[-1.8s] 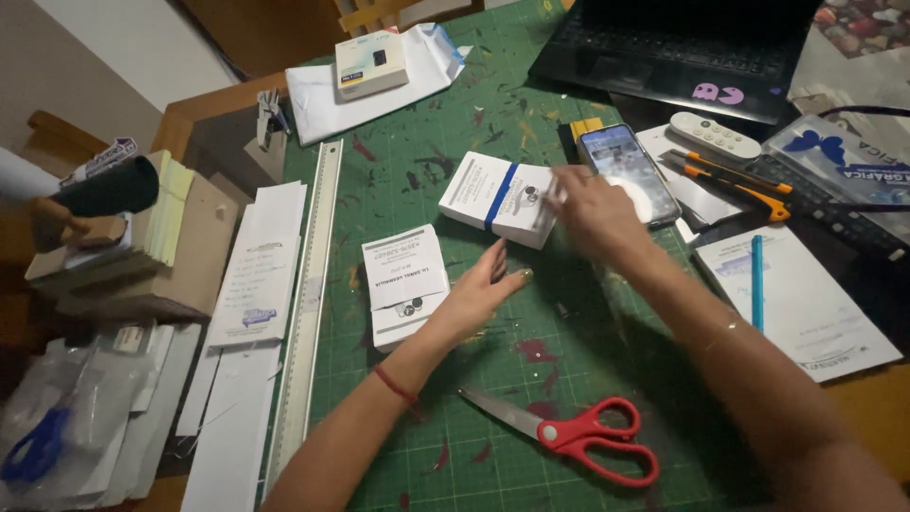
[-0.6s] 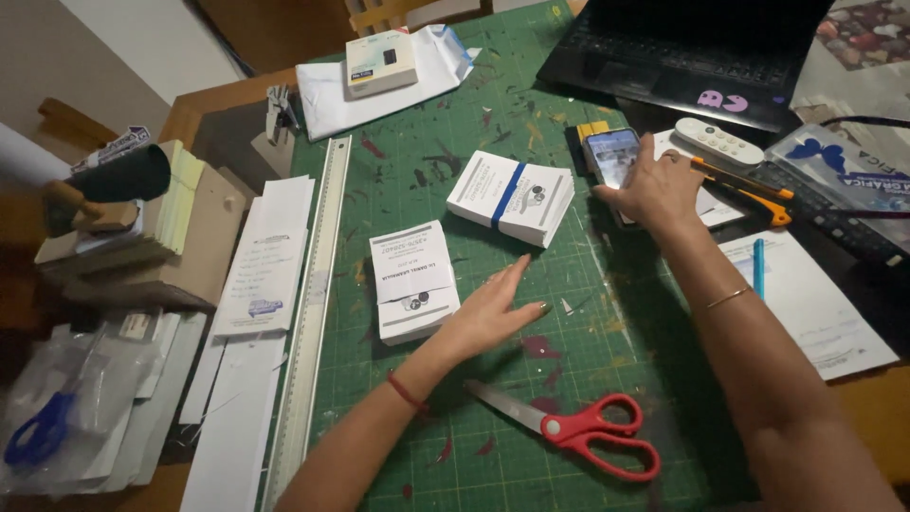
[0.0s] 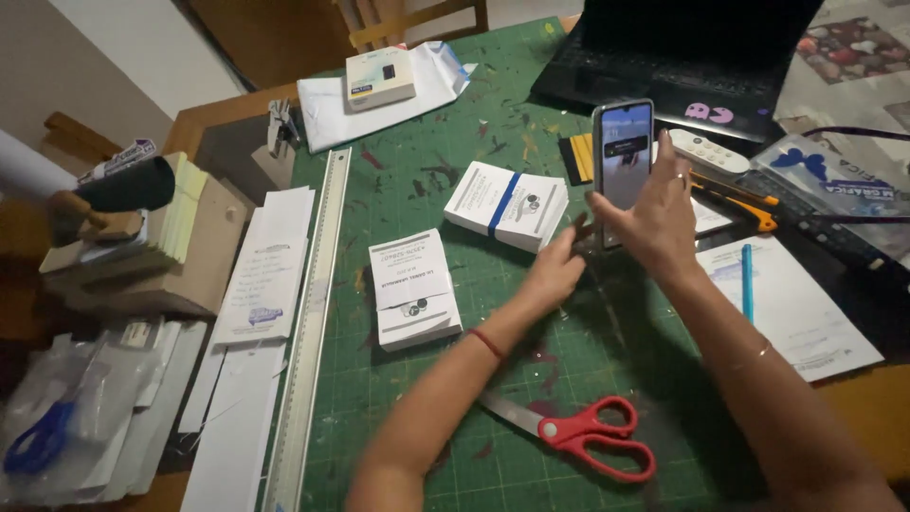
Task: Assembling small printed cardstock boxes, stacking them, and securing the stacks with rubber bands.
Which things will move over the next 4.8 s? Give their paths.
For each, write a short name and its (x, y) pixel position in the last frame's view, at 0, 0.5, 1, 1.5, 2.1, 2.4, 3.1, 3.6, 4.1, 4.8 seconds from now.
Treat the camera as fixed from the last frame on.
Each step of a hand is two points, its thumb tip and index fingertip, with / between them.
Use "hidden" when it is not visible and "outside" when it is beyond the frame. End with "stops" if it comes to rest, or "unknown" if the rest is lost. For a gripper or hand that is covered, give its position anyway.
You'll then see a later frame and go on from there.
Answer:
smartphone: (623, 171) (626, 189) (639, 183) (639, 175) (640, 171) (643, 174) (628, 186) (625, 197) stops
left hand: (589, 260)/(586, 227) (604, 257)/(607, 221) (616, 253)/(613, 209) (616, 243)/(612, 202) (617, 239)/(613, 196) (622, 250)/(614, 199) (629, 245)/(619, 208) (632, 245)/(617, 225) (542, 271)/(502, 236) (501, 227)/(466, 222)
right hand: (592, 200)/(666, 133) (628, 231)/(640, 186) (641, 196)/(642, 194) (644, 199)/(647, 190) (661, 212)/(652, 185) (663, 209)/(658, 186) (659, 212)/(654, 188) (661, 215)/(672, 183) (537, 188)/(539, 164) (500, 201)/(527, 203)

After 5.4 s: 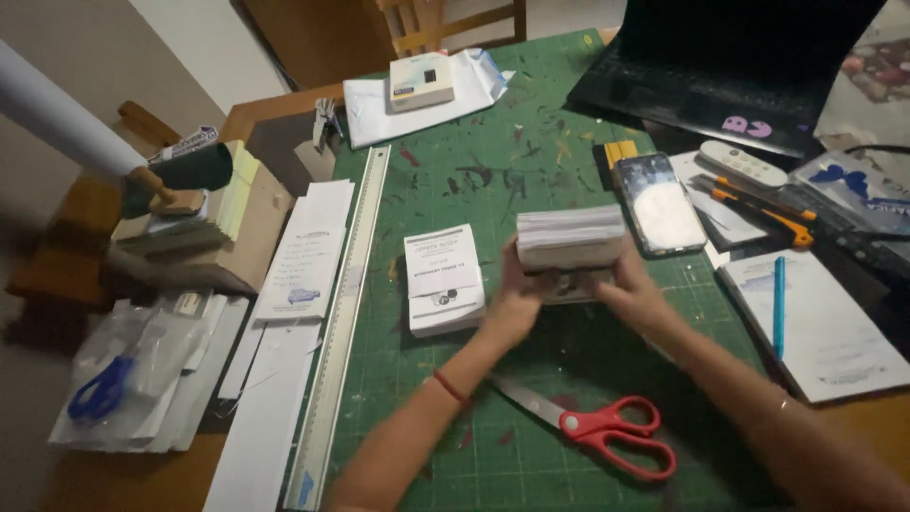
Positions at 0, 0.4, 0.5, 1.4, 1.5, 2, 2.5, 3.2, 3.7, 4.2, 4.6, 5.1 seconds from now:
printed card stack with blue band: (572, 253) (572, 256) (566, 253) (563, 259) (563, 262) (594, 274) (596, 270) (590, 269) (592, 281) (615, 307) (592, 292) (591, 310)
left hand: (561, 269)/(528, 231) (571, 280)/(531, 229) (577, 278)/(529, 225) (554, 280)/(525, 232) (553, 278)/(530, 233) (565, 292)/(525, 236) (562, 287)/(538, 251) (560, 285)/(540, 256) (550, 297)/(538, 263) (545, 316)/(557, 281) (544, 294)/(566, 247) (572, 323)/(596, 270)
right hand: (595, 285)/(602, 225) (575, 281)/(634, 184) (549, 295)/(572, 211) (546, 268)/(525, 217) (557, 270)/(536, 214) (639, 291)/(645, 247) (621, 295)/(644, 254) (616, 300)/(641, 248) (706, 252)/(695, 192) (641, 187)/(642, 146) (690, 197)/(673, 151) (685, 213)/(666, 166)

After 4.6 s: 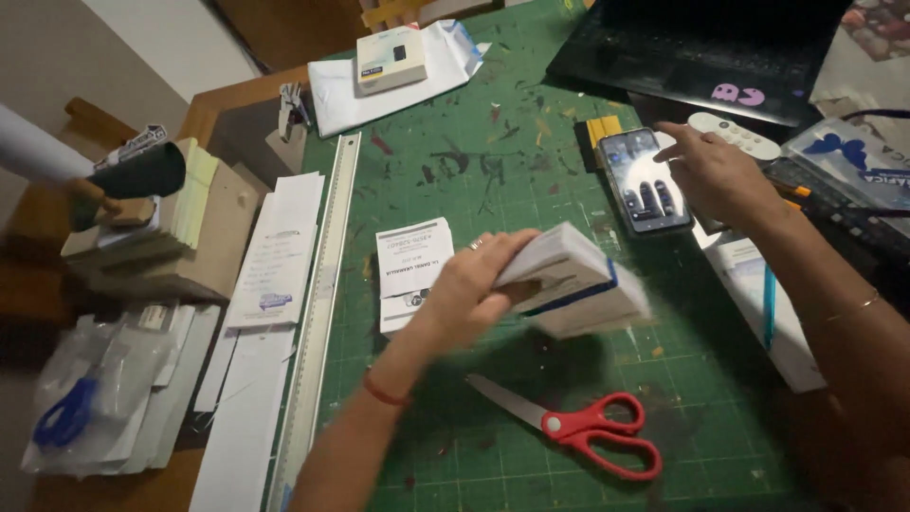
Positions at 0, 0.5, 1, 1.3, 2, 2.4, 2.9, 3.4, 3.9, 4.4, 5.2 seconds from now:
printed card stack with blue band: (572, 284) (570, 305) (576, 321) (576, 338) (546, 325) (546, 325) (545, 325) (544, 325) (545, 326) (547, 324) (529, 246)
left hand: (519, 292)/(540, 240) (549, 322)/(572, 265) (556, 349)/(577, 298) (548, 372)/(581, 318) (523, 345)/(546, 300) (524, 343)/(544, 299) (521, 348)/(542, 300) (517, 345)/(543, 297) (526, 349)/(543, 299) (523, 333)/(546, 291) (516, 263)/(504, 211)
right hand: (677, 172)/(658, 122) (671, 189)/(650, 139) (682, 182)/(673, 132) (686, 179)/(674, 132) (671, 221)/(644, 162) (682, 209)/(650, 147) (691, 157)/(690, 120) (699, 152)/(696, 121) (684, 164)/(684, 130) (630, 171)/(627, 118) (544, 270)/(520, 215)

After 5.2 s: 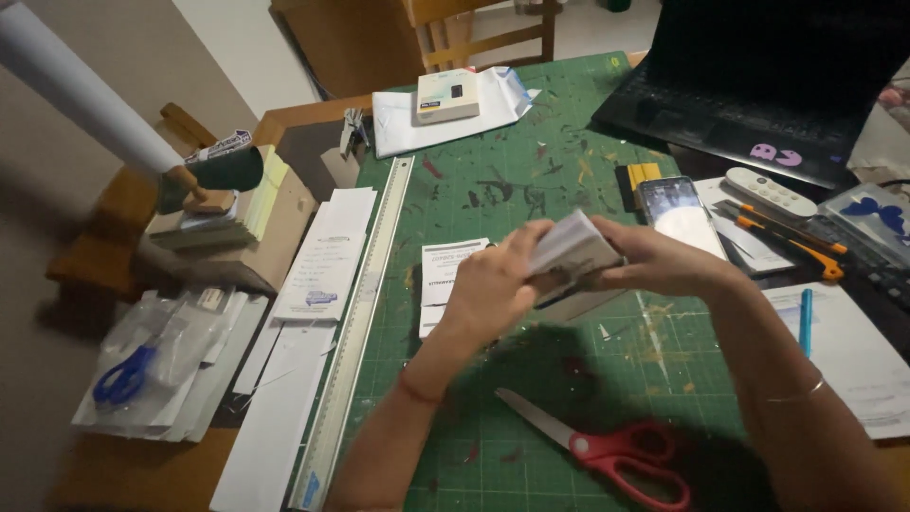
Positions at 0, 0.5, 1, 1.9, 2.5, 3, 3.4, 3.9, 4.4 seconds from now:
printed card stack with blue band: (572, 267) (591, 280) (581, 280) (584, 281) (591, 279) (592, 281) (590, 283) (585, 282) (581, 281)
left hand: (558, 282)/(551, 233) (553, 295)/(549, 245) (547, 296)/(569, 236) (535, 295)/(562, 249) (560, 264)/(538, 236) (545, 254)/(536, 244) (582, 290)/(538, 249) (576, 292)/(537, 258) (570, 287)/(529, 258)
right hand: (584, 290)/(564, 240) (595, 291)/(592, 257) (577, 295)/(580, 252) (570, 296)/(580, 263) (693, 234)/(663, 215) (691, 248)/(632, 236) (664, 269)/(638, 235) (616, 278)/(624, 241) (655, 249)/(621, 236)

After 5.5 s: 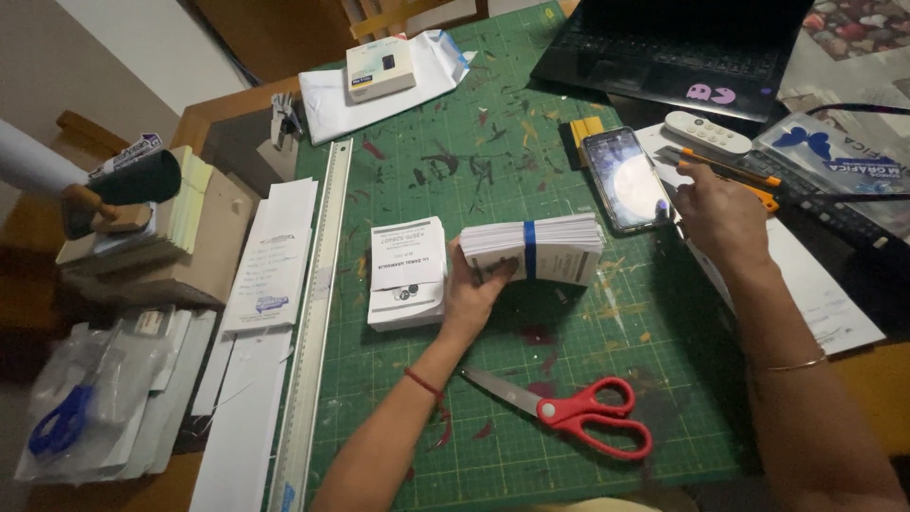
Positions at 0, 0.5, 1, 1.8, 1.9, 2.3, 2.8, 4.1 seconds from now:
smartphone: (627, 179) (617, 171) (617, 174) (710, 128) (708, 143) (752, 135) (692, 156) (683, 160)
right hand: (679, 190)/(684, 169) (598, 196)/(649, 154) (594, 200)/(649, 150) (691, 153)/(665, 145) (717, 163)/(677, 160) (748, 163)/(721, 164) (686, 187)/(694, 150) (687, 174)/(663, 163)

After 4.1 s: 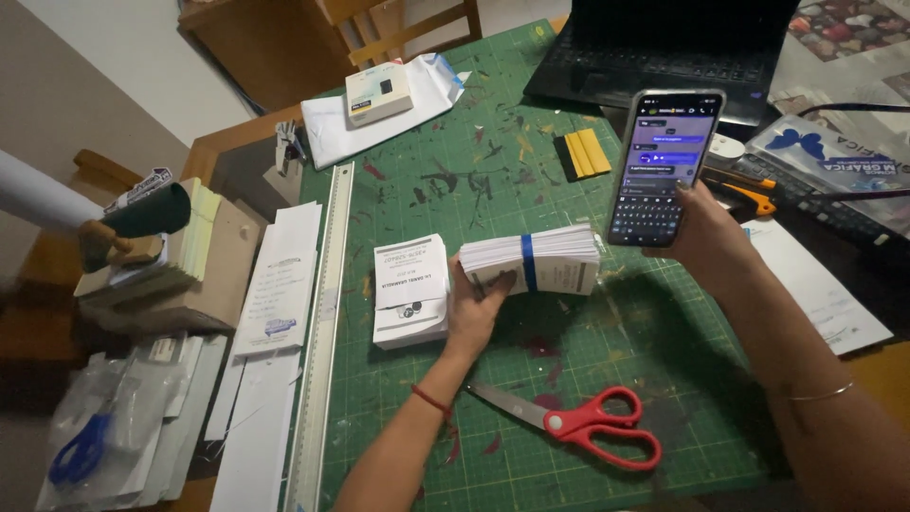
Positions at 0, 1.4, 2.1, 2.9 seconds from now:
right hand: (673, 182)/(651, 172) (710, 168)/(651, 168) (710, 167)/(652, 168) (665, 192)/(645, 181)

